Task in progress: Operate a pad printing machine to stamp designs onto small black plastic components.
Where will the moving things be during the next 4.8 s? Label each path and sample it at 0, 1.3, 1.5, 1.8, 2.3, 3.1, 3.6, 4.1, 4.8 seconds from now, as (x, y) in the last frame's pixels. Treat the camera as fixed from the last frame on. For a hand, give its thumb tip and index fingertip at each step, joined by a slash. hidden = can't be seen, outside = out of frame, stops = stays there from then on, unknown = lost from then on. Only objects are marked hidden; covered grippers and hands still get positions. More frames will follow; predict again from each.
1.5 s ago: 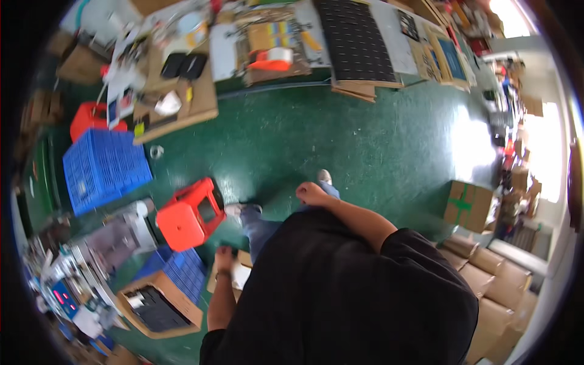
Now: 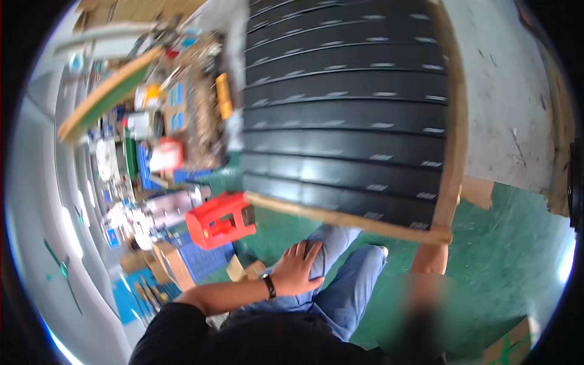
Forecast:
wooden tray board: (474, 192) (154, 240) (128, 199) (127, 172) (149, 163) (153, 167) stops
red plastic stool: (219, 221) (219, 221) (219, 221) (219, 221) (219, 221) (219, 221) (225, 193) (181, 192) (181, 192)
left hand: (322, 274)/(319, 242) (217, 285)/(223, 285) (206, 280)/(212, 277) (195, 276)/(200, 274) (151, 237)/(157, 238) (152, 226)/(157, 226) (164, 217)/(166, 213) (162, 224)/(160, 218) (142, 180)/(138, 173)
right hand: (448, 206)/(441, 195) (151, 250)/(142, 234) (114, 199)/(111, 183) (130, 161)/(131, 152) (160, 152)/(166, 150) (177, 174)/(184, 175) (236, 196)/(245, 198) (212, 172)/(214, 174) (228, 171)/(231, 171)

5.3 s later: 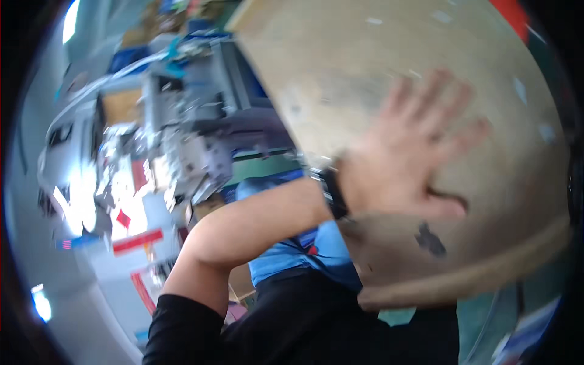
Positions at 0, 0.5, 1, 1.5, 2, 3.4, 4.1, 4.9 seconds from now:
wooden tray board: (411, 137) (385, 87) (372, 78) stops
roll of clear tape: hidden hidden hidden hidden (305, 204) (238, 239) (237, 261) (253, 172)
left hand: (462, 208)/(482, 125) (460, 201)/(479, 115) (416, 254)/(435, 225) (245, 273)/(239, 261) (230, 263)/(237, 250) (218, 248)/(222, 250) (212, 274)/(201, 264) (189, 225)/(182, 219)
right hand: (359, 155)/(361, 149) (345, 153)/(345, 144) (403, 159)/(408, 145) (376, 203)/(382, 186) (300, 258)/(301, 254) (240, 252)/(224, 243) (248, 278)/(229, 262) (242, 243)/(234, 205)

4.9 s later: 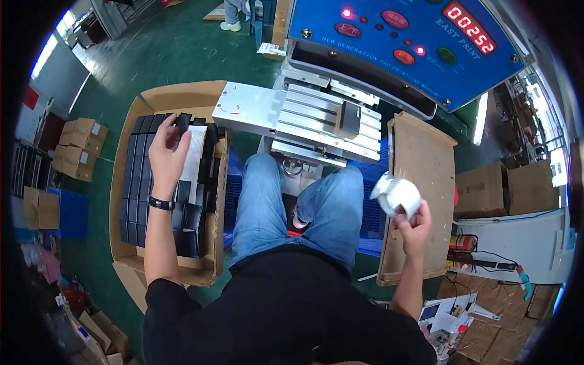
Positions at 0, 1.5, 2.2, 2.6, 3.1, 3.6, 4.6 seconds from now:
roll of clear tape: (399, 197) (417, 236) (417, 236) (417, 236) (417, 236) (415, 237) (354, 211)
small black plastic component: (350, 119) (353, 118) (400, 124) (399, 122) (406, 126) stops
small black plastic component: (181, 123) (253, 151) (250, 161) (265, 169) (338, 133) (355, 124) (351, 118)
left hand: (188, 140)/(179, 121) (245, 149)/(248, 129) (246, 182)/(244, 144) (258, 182)/(262, 148) (325, 153)/(336, 124) (350, 157)/(356, 115) (328, 202)/(326, 197)
right hand: (388, 225)/(397, 205) (349, 141)/(364, 119) (392, 126)/(411, 125) (392, 124)/(411, 124) (422, 193)/(431, 181) (409, 247)/(412, 242) (359, 228)/(364, 208)

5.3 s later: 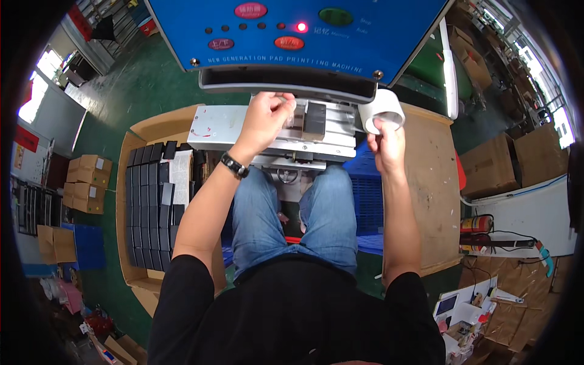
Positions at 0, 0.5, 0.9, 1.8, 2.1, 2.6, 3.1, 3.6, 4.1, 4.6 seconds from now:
roll of clear tape: (381, 112) (375, 120) (375, 121) (374, 122) (374, 123) (375, 121) (344, 230) (422, 248) (454, 268) (466, 335)
small black plastic component: (167, 193) (167, 193) (167, 193) (167, 193) (167, 193) (167, 193) (167, 193) (164, 196) (156, 163) (182, 147)
left hand: (294, 108)/(296, 109) (294, 110)/(292, 116) (302, 107)/(299, 106) (296, 109)/(297, 106) (295, 112)/(295, 108) (293, 112)/(294, 103) (347, 243)/(354, 218) (167, 199)/(158, 185) (153, 155)/(162, 153) (171, 138)/(181, 140)
right hand: (383, 121)/(379, 115) (374, 126)/(370, 122) (378, 129)/(375, 124) (373, 131)/(369, 125) (369, 134)/(366, 126) (379, 131)/(378, 117) (365, 214)/(364, 192) (432, 242)/(434, 243) (454, 273)/(454, 273) (461, 326)/(455, 326)

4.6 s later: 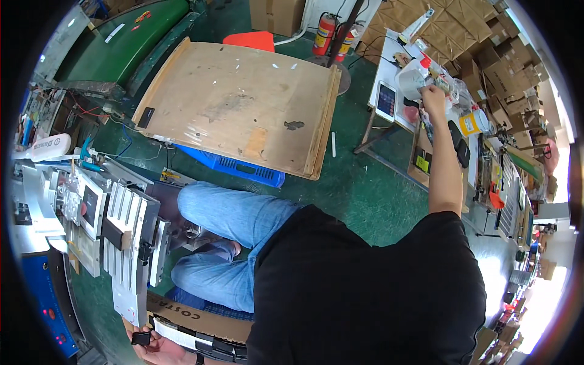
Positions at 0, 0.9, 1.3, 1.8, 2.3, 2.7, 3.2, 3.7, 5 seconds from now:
roll of clear tape: (436, 89) (420, 107) (413, 115) stops
small black plastic component: (141, 338) (145, 331) (147, 330) (148, 328) (152, 330) (155, 332) (151, 326) (119, 269) (128, 274)
left hand: (135, 343)/(136, 337) (138, 337)/(139, 328) (141, 337)/(131, 323) (141, 335)/(132, 321) (144, 337)/(136, 323) (148, 339)/(139, 325) (148, 332)/(139, 323) (122, 269)/(106, 263) (137, 265)/(122, 263)
right hand: (421, 89)/(419, 95) (397, 99)/(403, 97) (388, 110)/(394, 98) (386, 104)/(392, 87) (388, 113)/(391, 109) (386, 111)/(381, 116) (363, 121)/(362, 125) (258, 155)/(254, 152) (149, 205)/(145, 206)

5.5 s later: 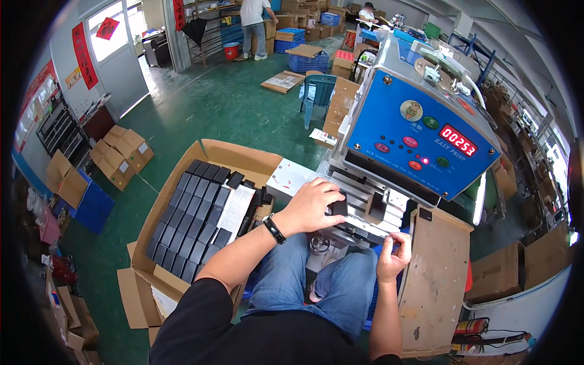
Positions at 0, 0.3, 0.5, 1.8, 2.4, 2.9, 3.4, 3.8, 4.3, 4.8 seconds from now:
small black plastic component: (378, 207) (378, 207) (378, 207) (442, 240) (436, 220) stops
small black plastic component: (339, 204) (338, 204) (339, 206) (381, 215) (377, 206) (377, 206) (377, 206) (377, 206) (411, 216) (447, 245)
small black plastic component: hidden hidden hidden hidden hidden hidden (235, 181) (284, 195) (373, 206) (372, 210)
left hand: (341, 219)/(341, 199) (339, 220)/(339, 200) (340, 220)/(340, 199) (370, 238)/(381, 213) (243, 216)/(245, 202) (237, 184)/(247, 172) (238, 190)/(243, 174) (278, 209)/(281, 193) (363, 216)/(382, 196) (365, 216)/(379, 201)
right hand: (389, 239)/(390, 236) (388, 241)/(389, 238) (388, 242)/(389, 239) (436, 239)/(446, 241) (442, 232)/(451, 230) (441, 255)/(448, 248) (410, 237)/(416, 226) (387, 228)/(394, 213) (402, 234)/(416, 236) (443, 244)/(448, 251)

